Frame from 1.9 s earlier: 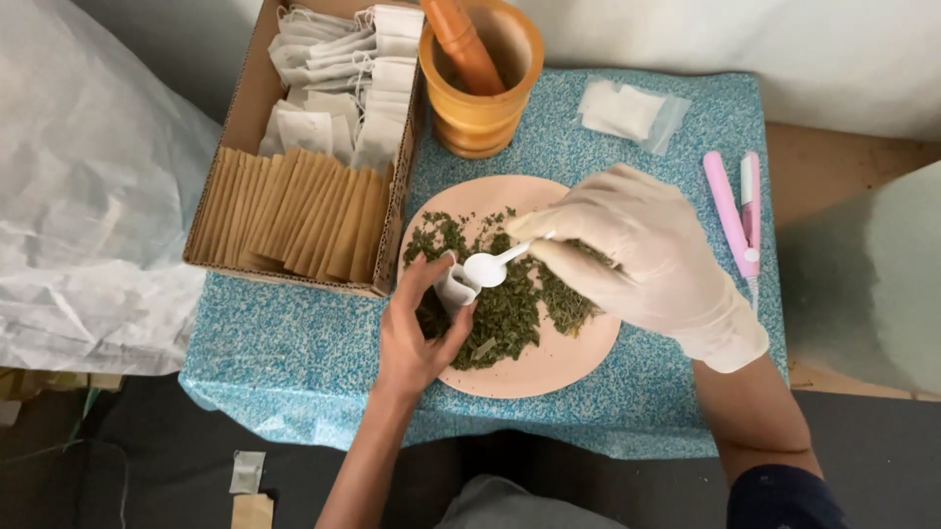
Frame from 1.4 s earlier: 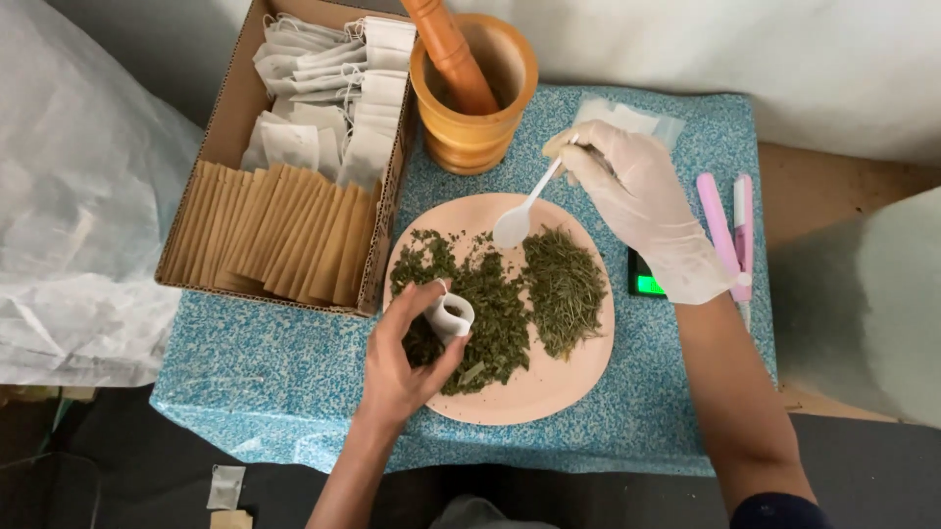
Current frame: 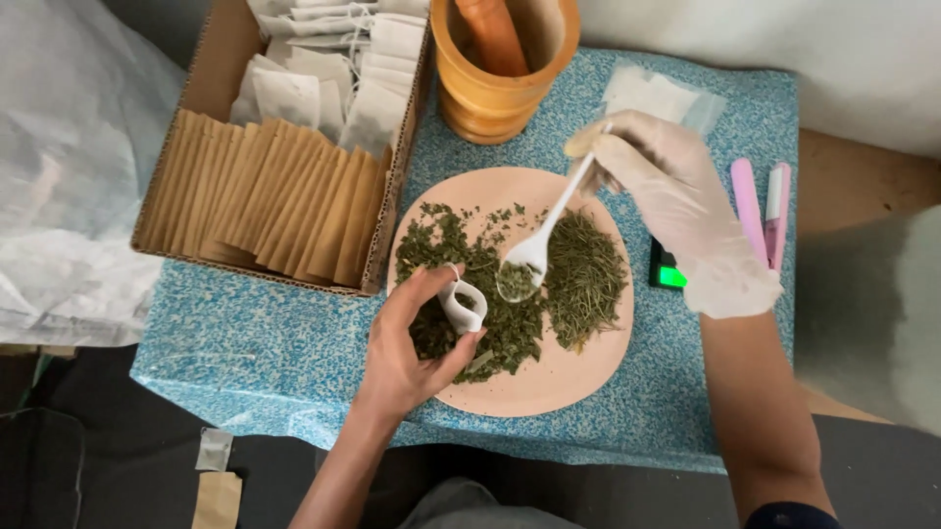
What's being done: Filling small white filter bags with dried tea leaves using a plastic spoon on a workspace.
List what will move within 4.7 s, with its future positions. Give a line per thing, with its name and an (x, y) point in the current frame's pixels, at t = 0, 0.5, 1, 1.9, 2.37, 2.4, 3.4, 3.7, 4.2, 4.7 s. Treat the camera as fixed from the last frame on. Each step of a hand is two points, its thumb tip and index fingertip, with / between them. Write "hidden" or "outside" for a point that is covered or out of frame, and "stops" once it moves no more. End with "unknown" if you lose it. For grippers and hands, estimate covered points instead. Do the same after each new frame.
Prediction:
white plastic spoon: (545, 229) (534, 236) (525, 237) (522, 247) (519, 257) (520, 258) (507, 286) (517, 275) (535, 195) (518, 210)
small white filter bag: (463, 307) (460, 307) (457, 309) (455, 308) (457, 311) (457, 312) (458, 298) (458, 297) (446, 295) (444, 301)
left hand: (482, 326)/(432, 263) (478, 331)/(454, 269) (475, 327)/(442, 266) (476, 328)/(453, 269) (478, 329)/(423, 260) (479, 330)/(435, 264) (474, 319)/(453, 266) (470, 315)/(411, 254) (458, 313)/(395, 259) (460, 320)/(388, 261)
right hand: (597, 143)/(567, 152) (597, 157)/(569, 164) (587, 168)/(557, 177) (582, 193)/(554, 196) (574, 209)/(549, 208) (574, 211)/(552, 209) (548, 281)/(538, 274) (608, 259)/(566, 269) (583, 137)/(568, 139) (555, 162)/(535, 163)

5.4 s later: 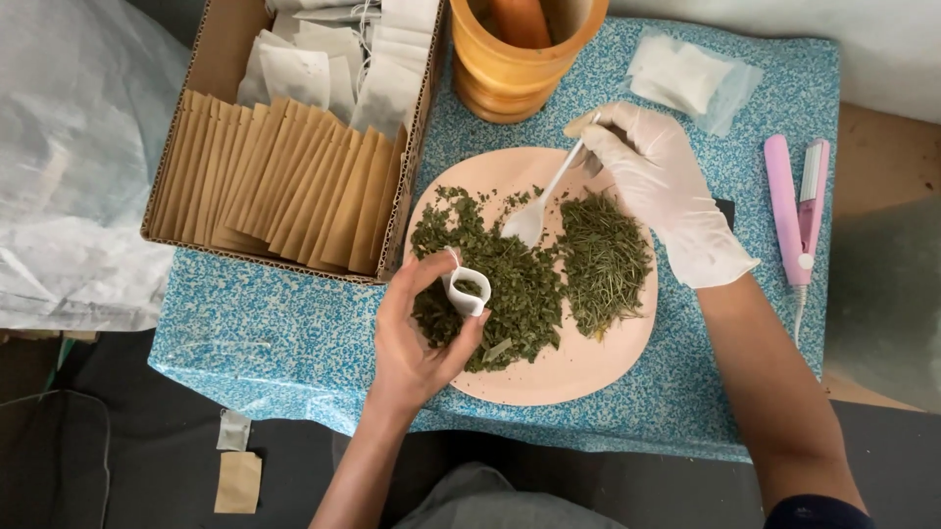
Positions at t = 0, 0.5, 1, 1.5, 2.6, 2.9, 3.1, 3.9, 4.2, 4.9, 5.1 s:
white plastic spoon: (547, 191) (546, 194) (547, 196) (558, 204) (533, 244) (523, 259) (520, 266) (523, 285) (522, 286) (569, 185) (543, 146)
left hand: (483, 309)/(415, 253) (483, 310)/(416, 253) (484, 310)/(415, 254) (485, 313)/(415, 250) (485, 311)/(457, 263) (483, 308)/(454, 262) (477, 307)/(403, 244) (482, 317)/(458, 265) (480, 321)/(418, 265) (493, 313)/(425, 242) (497, 314)/(426, 243)
right hand: (588, 131)/(570, 133) (586, 138)/(564, 138) (589, 130)/(568, 133) (617, 119)/(582, 120) (598, 202)/(584, 202) (587, 230)/(572, 230) (574, 250)/(565, 245) (555, 286)/(537, 279) (578, 280)/(544, 273) (654, 132)/(623, 119) (609, 115)/(589, 106)

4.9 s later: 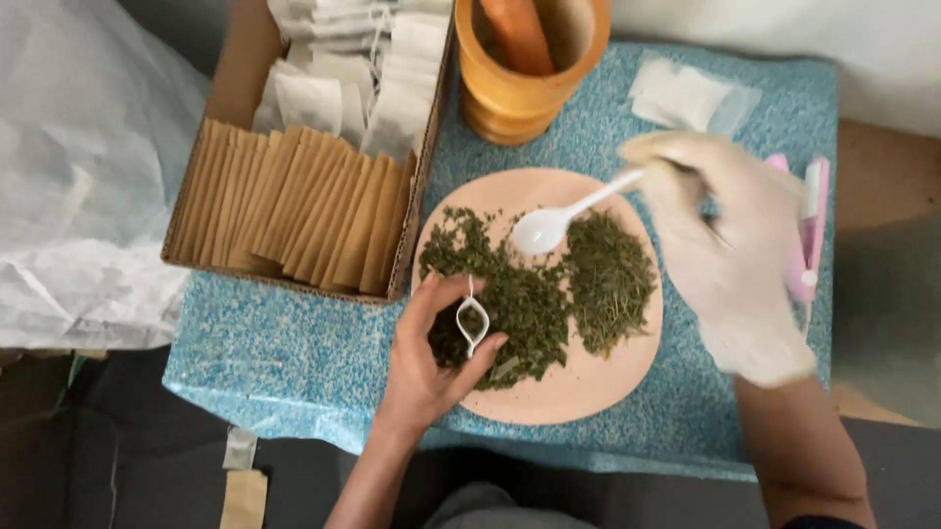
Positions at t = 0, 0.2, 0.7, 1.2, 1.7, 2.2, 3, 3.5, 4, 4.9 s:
white plastic spoon: (573, 209) (546, 171) (519, 214) (555, 207) (563, 245) (541, 252) (545, 253) (550, 256) (531, 282) (518, 309)
left hand: (499, 332)/(433, 265) (504, 332)/(434, 265) (492, 336)/(445, 266) (498, 338)/(444, 268) (509, 354)/(441, 261) (511, 355)/(434, 265) (507, 343)/(469, 278) (508, 340)/(443, 265) (508, 341)/(480, 277) (493, 329)/(442, 268)
right hand: (654, 158)/(625, 146) (611, 140)/(591, 132) (567, 172)/(548, 166) (608, 144)/(591, 141) (613, 164)/(593, 168) (597, 178)/(577, 176) (609, 183)/(592, 176) (610, 192)/(591, 195) (579, 253)/(570, 261) (609, 275)/(587, 278)

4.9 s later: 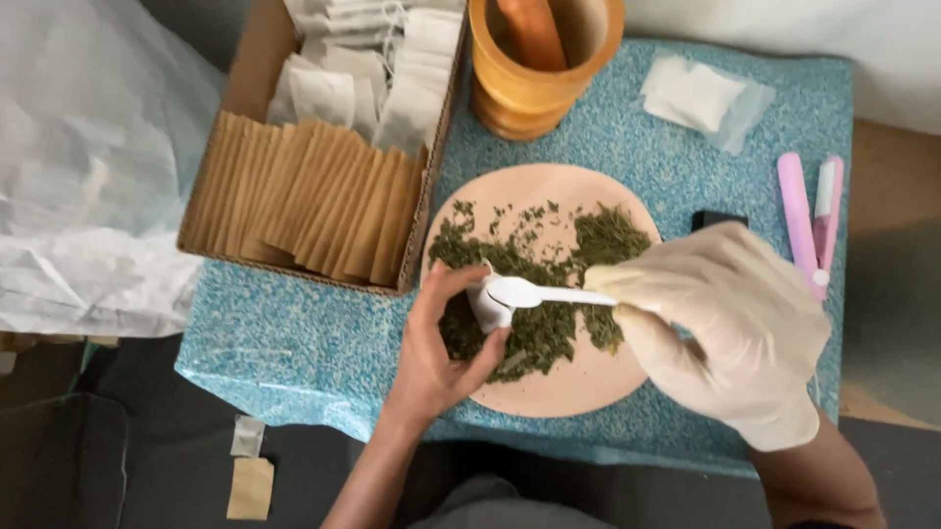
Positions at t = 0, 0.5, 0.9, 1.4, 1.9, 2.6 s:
white plastic spoon: (550, 294) (631, 285) (601, 315) (576, 367) stops
small white filter bag: (490, 306) (486, 318) (464, 329) (478, 335) (657, 379) (792, 96)
left hand: (504, 325)/(456, 262) (489, 338)/(425, 274) (453, 354)/(415, 281) (465, 331)/(500, 294) (625, 401)/(701, 358) (835, 80)/(940, 23)
right hand: (625, 271)/(603, 273) (737, 289)/(736, 266) (641, 361)/(642, 351) (577, 384)/(603, 352) (733, 402)/(731, 318) (804, 81)/(874, 51)

